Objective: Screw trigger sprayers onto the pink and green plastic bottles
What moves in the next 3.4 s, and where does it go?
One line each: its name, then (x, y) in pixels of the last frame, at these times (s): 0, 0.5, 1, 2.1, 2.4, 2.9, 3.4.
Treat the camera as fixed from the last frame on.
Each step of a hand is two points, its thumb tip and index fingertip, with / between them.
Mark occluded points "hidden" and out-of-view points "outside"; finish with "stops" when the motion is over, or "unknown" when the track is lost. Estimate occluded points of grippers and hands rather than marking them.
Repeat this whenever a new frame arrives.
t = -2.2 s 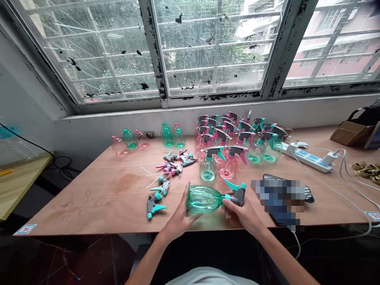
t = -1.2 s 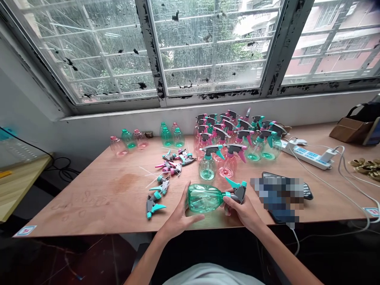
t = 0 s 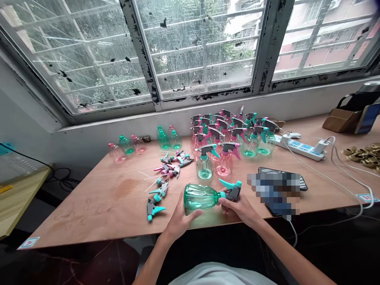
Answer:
green plastic bottle: (201, 198) (200, 193) (199, 190) (201, 199) (200, 201) (210, 199) (262, 159)
teal and gray trigger sprayer: (232, 192) (230, 190) (229, 192) (238, 215) (237, 216) (248, 202) (282, 137)
left hand: (200, 209)/(188, 183) (204, 208)/(192, 186) (199, 203)/(190, 190) (192, 209)/(190, 191) (194, 208)/(194, 193) (201, 217)/(193, 191) (201, 213)/(200, 198)
right hand: (219, 198)/(221, 196) (220, 199)/(220, 198) (219, 201)/(220, 205) (225, 220)/(221, 208) (222, 219)/(220, 211) (234, 212)/(233, 202) (274, 150)/(285, 158)

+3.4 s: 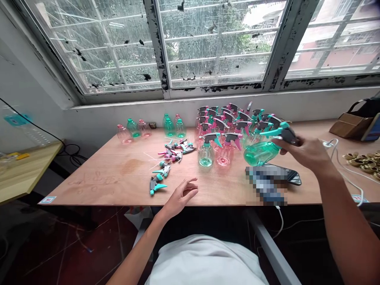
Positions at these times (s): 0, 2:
green plastic bottle: (261, 154) (248, 161)
teal and gray trigger sprayer: (284, 134) (259, 144)

